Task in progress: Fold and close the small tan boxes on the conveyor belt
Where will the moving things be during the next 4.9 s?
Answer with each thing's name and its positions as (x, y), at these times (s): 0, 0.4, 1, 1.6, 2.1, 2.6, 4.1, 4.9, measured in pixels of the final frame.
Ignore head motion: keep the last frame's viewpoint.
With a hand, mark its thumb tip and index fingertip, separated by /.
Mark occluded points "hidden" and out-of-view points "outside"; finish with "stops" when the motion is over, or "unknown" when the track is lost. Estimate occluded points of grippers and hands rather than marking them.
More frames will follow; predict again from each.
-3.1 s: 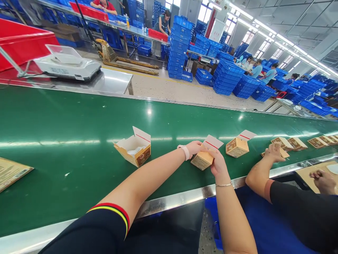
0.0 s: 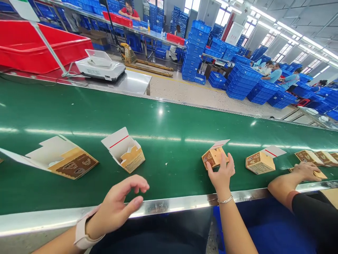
small tan box: (214, 157) (248, 164) (248, 164) (248, 164) (248, 164) (248, 164) hidden hidden
small tan box: (128, 155) (128, 155) (159, 155) (181, 158) (213, 159) (247, 163) stops
small tan box: (69, 161) (69, 161) (69, 161) (69, 161) (133, 159) (165, 163) (191, 162) (239, 168)
small tan box: hidden outside outside outside outside outside outside (138, 157)
left hand: (139, 191)/(143, 187) (138, 162)/(114, 145) (158, 152)/(157, 152) (178, 154)/(176, 147) (137, 167)/(105, 152) (161, 174)/(159, 153) (191, 162)/(189, 154) (131, 157)/(132, 156)
right hand: (208, 162)/(220, 154) (175, 168)/(186, 151) (165, 150)/(167, 158) (183, 153)/(190, 148) (206, 161)/(211, 159) (167, 178)/(175, 159) (195, 157)/(200, 153) (138, 159)/(141, 161)

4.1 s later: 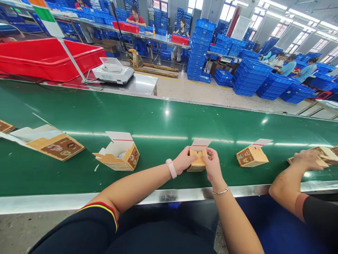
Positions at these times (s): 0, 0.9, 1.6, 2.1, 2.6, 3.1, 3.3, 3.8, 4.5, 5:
small tan box: (198, 158) (245, 159) stops
small tan box: (120, 155) (150, 152) (167, 151) (198, 150) (263, 155) stops
small tan box: (55, 145) (55, 145) (55, 145) (117, 140) (154, 153) (174, 159) (179, 159) (189, 161) (209, 161) (209, 161)
small tan box: (4, 127) (4, 127) (4, 127) (4, 127) (4, 127) (4, 127) (4, 127) (4, 127) (128, 144) (155, 158)
left hand: (197, 159)/(196, 151) (142, 152)/(143, 152) (144, 147)/(140, 138) (128, 146)/(108, 128) (163, 170)/(153, 147) (172, 162)/(174, 160) (178, 159)/(171, 148) (189, 158)/(187, 149) (140, 149)/(119, 141) (153, 160)/(155, 159)
right hand: (202, 154)/(206, 150) (149, 154)/(151, 157) (159, 160)/(177, 147) (195, 156)/(195, 154) (158, 176)/(166, 158) (176, 162)/(174, 163) (182, 159)/(188, 155) (193, 157)/(195, 151) (151, 175)/(151, 158) (157, 161)/(154, 161)

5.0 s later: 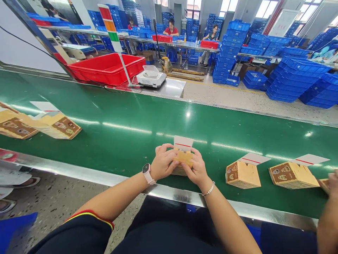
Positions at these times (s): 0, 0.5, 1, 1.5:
small tan box: (183, 159) (190, 162) (203, 165) (219, 166)
left hand: (178, 161)/(179, 160) (193, 158)/(191, 149) (200, 154)/(197, 151) (189, 166)/(191, 163)
right hand: (182, 163)/(179, 162) (194, 159)/(198, 153) (211, 157)/(217, 153) (198, 187)/(197, 179)

